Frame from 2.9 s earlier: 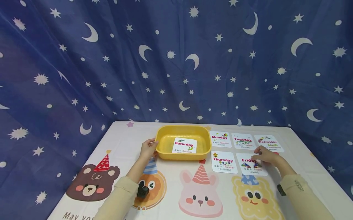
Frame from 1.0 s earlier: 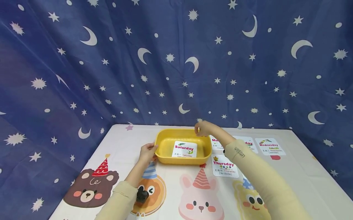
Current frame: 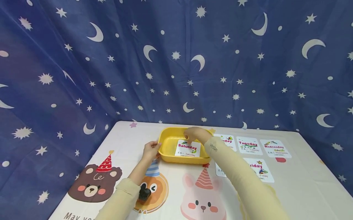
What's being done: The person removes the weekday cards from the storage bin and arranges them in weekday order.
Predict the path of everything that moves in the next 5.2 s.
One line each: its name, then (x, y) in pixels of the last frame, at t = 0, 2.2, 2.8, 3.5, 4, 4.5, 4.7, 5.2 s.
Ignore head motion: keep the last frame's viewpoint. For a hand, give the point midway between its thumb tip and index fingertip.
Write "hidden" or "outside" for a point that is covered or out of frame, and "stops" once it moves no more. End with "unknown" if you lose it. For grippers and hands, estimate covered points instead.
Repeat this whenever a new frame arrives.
Saturday card: (188, 149) (186, 144) (187, 145) (190, 139) (196, 137) (210, 148) (215, 154) (232, 164)
right hand: (187, 143) (182, 133) (188, 137) (192, 135) (200, 133) (214, 143) (219, 148) (237, 158)

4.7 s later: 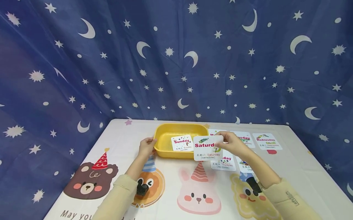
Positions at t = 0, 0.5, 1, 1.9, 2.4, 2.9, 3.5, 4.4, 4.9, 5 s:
Saturday card: (208, 148) (224, 156) (250, 162) hidden hidden (280, 162) stops
right hand: (213, 143) (230, 151) (252, 151) unknown

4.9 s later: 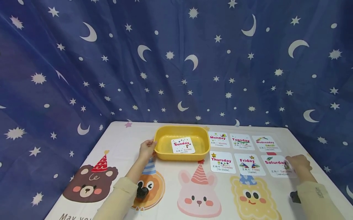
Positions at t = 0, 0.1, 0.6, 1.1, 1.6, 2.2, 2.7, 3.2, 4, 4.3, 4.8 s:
right hand: (291, 159) (290, 157) (270, 144) (247, 137) (221, 134) (196, 133) (185, 136) (182, 141) stops

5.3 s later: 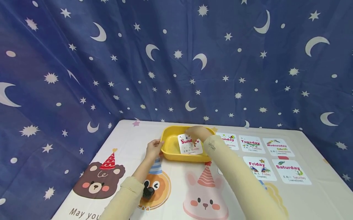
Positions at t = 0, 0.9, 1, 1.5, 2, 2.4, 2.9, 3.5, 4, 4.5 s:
Sunday card: (190, 144) (191, 144) (191, 143) (192, 139) (208, 150) (218, 161) (228, 180) (235, 188) (236, 191) (236, 193)
right hand: (188, 138) (193, 138) (193, 137) (196, 135) (213, 145) (221, 157) (232, 173) (238, 180) (239, 181) (239, 184)

